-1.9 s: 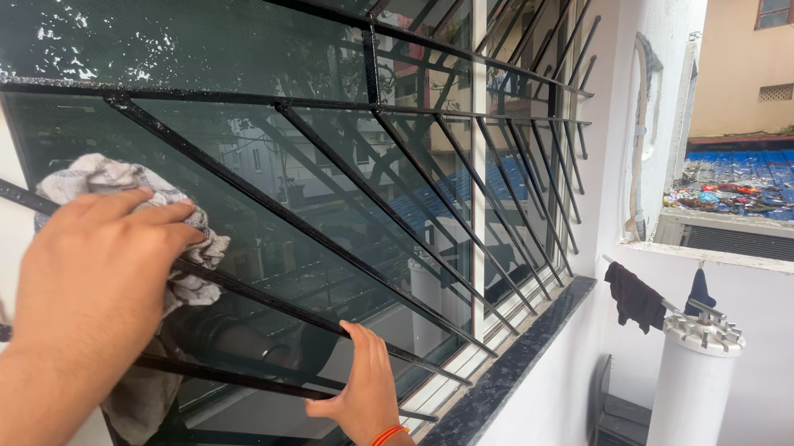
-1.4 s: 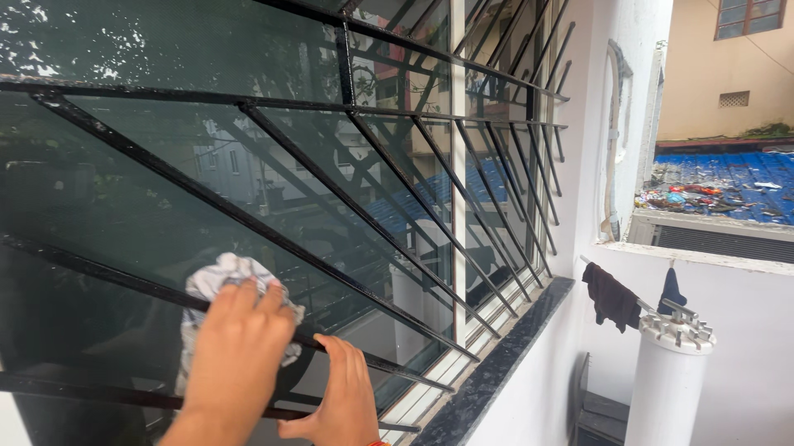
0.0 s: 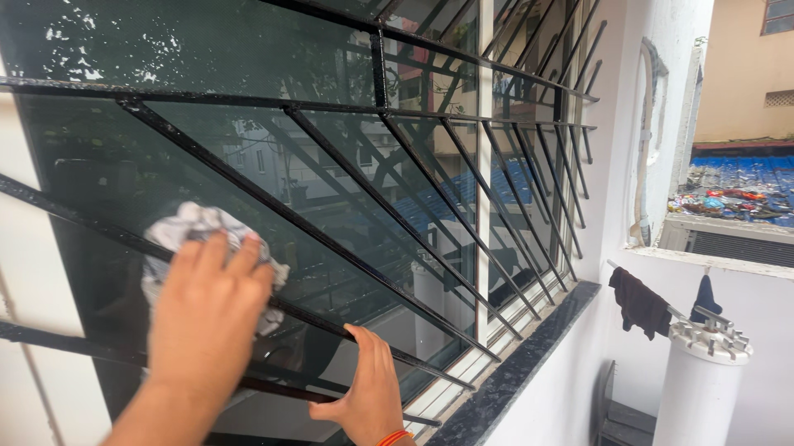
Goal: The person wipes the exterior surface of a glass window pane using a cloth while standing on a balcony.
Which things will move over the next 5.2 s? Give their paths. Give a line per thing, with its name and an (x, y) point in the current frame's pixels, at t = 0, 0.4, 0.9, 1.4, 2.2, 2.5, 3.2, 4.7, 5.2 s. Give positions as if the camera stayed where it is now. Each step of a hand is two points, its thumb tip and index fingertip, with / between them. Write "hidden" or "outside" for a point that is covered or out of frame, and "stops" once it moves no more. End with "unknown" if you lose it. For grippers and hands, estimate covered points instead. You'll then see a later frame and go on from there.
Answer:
white and grey cleaning cloth: (211, 248) (292, 301) (292, 286) (151, 216) (303, 308) (306, 297) (210, 232) (152, 207) (279, 285)
left hand: (241, 294)/(257, 264) (329, 337)/(338, 299) (313, 330)/(327, 291) (157, 245)/(194, 226) (338, 347)/(347, 309) (334, 338)/(343, 311) (238, 274)/(246, 259) (179, 257)/(205, 229) (312, 325)/(321, 287)

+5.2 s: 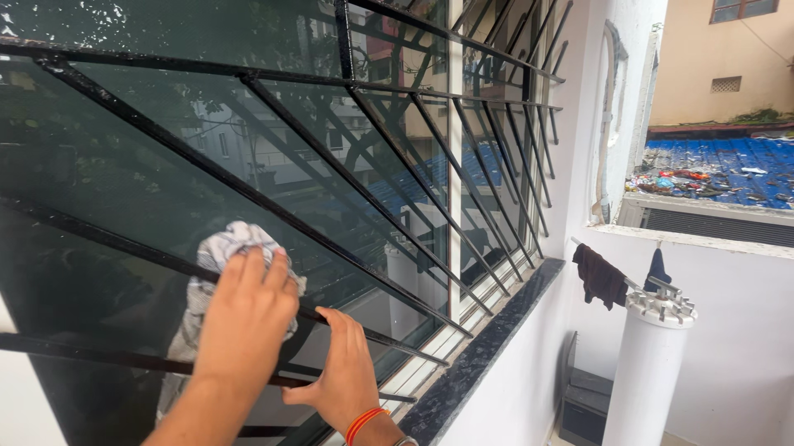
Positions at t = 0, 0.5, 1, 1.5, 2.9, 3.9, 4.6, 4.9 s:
white and grey cleaning cloth: (236, 266) (256, 272) (112, 178) (193, 238) (147, 224) (263, 273) (113, 195) (180, 231)
left hand: (274, 307)/(283, 268) (277, 317)/(289, 280) (131, 244)/(159, 203) (227, 281)/(242, 256) (182, 265)/(209, 234) (286, 320)/(300, 274) (121, 249)/(160, 198) (215, 280)/(238, 238)

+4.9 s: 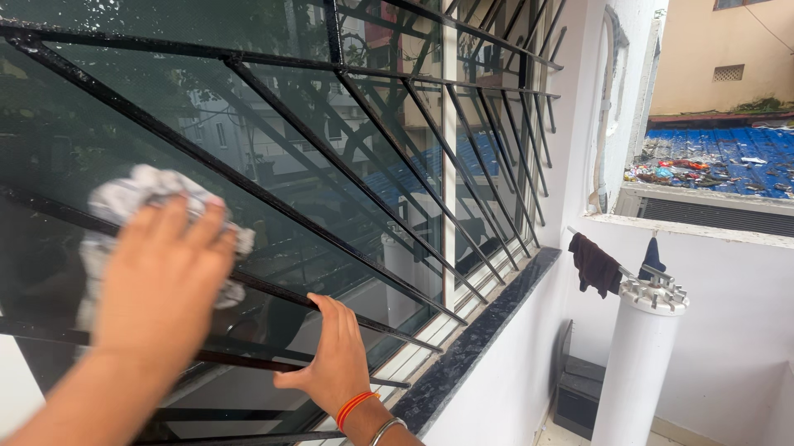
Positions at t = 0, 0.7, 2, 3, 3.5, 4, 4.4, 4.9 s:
white and grey cleaning cloth: (161, 217) (269, 279) (232, 258) (134, 207) (168, 230) (254, 275) (174, 213) (161, 214)
left hand: (199, 267)/(223, 225) (297, 323)/(313, 271) (267, 300)/(280, 250) (175, 249)/(200, 211) (218, 275)/(236, 225) (292, 317)/(304, 267) (196, 264)/(229, 211) (205, 260)/(231, 201)

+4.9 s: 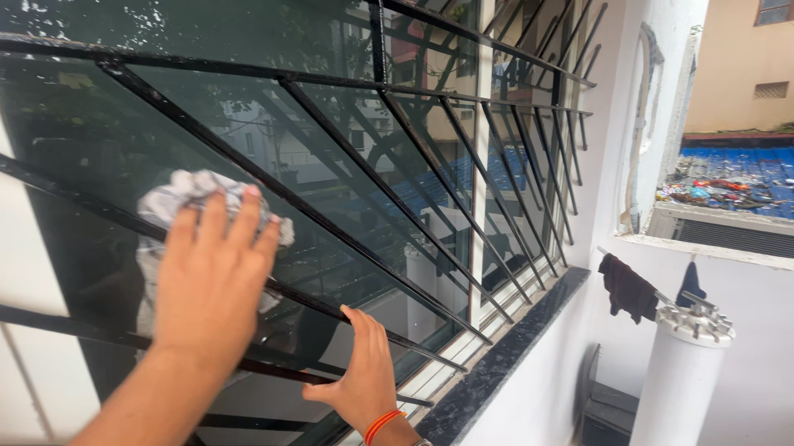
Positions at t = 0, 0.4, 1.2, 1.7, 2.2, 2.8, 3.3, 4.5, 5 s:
white and grey cleaning cloth: (205, 223) (292, 270) (105, 164) (226, 234) (298, 284) (179, 214) (163, 196) (132, 192) (173, 210)
left hand: (243, 269)/(270, 212) (327, 316)/(341, 262) (113, 211)/(173, 159) (264, 281)/(287, 224) (326, 330)/(338, 281) (199, 267)/(233, 221) (187, 254)/(218, 206) (141, 240)/(197, 195) (197, 251)/(234, 209)

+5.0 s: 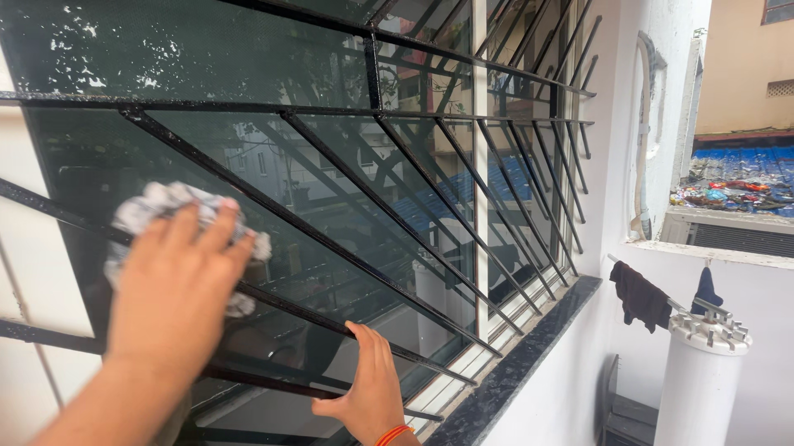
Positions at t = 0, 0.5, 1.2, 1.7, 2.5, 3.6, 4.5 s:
white and grey cleaning cloth: (186, 233) (314, 308) (264, 269) (139, 200) (314, 302) (172, 201) (313, 295)
left hand: (208, 271)/(242, 230) (352, 341)/(358, 301) (281, 308)/(309, 267) (149, 237)/(195, 207) (350, 332)/(356, 294) (168, 245)/(215, 198) (343, 335)/(351, 292)

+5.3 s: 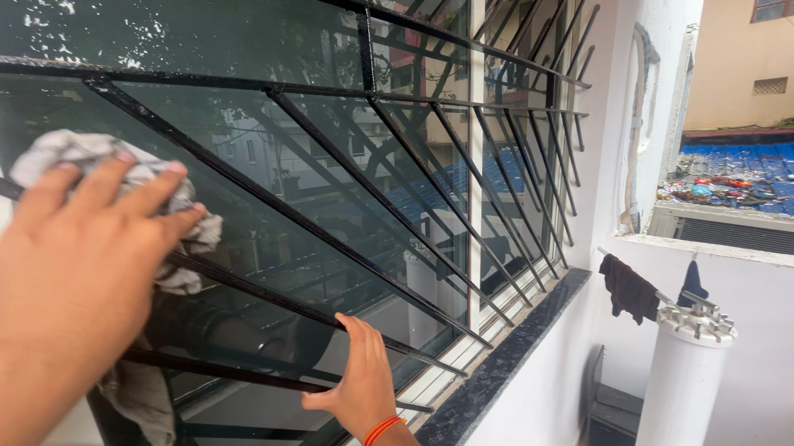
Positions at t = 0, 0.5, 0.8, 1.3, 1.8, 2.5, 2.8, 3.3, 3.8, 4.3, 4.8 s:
white and grey cleaning cloth: (124, 192) (220, 245) (287, 283) (285, 281) (115, 192) (265, 271) (301, 290) (255, 263) (126, 201) (267, 267) (297, 279)
left hand: (142, 244)/(186, 212) (259, 292)/(276, 245) (315, 329)/(325, 281) (308, 335)/(321, 290) (135, 245)/(185, 214) (300, 313)/(306, 275) (337, 327)/(344, 292) (285, 305)/(302, 271) (154, 250)/(197, 213) (302, 311)/(312, 271) (321, 335)/(365, 267)
right hand: (305, 392)/(342, 315) (307, 393)/(345, 314) (299, 393)/(345, 317) (302, 392)/(343, 316) (301, 394)/(339, 316) (309, 393)/(346, 317) (306, 373)/(348, 317) (303, 390)/(341, 313) (306, 392)/(342, 314) (306, 392)/(347, 315) (282, 379)/(349, 289)

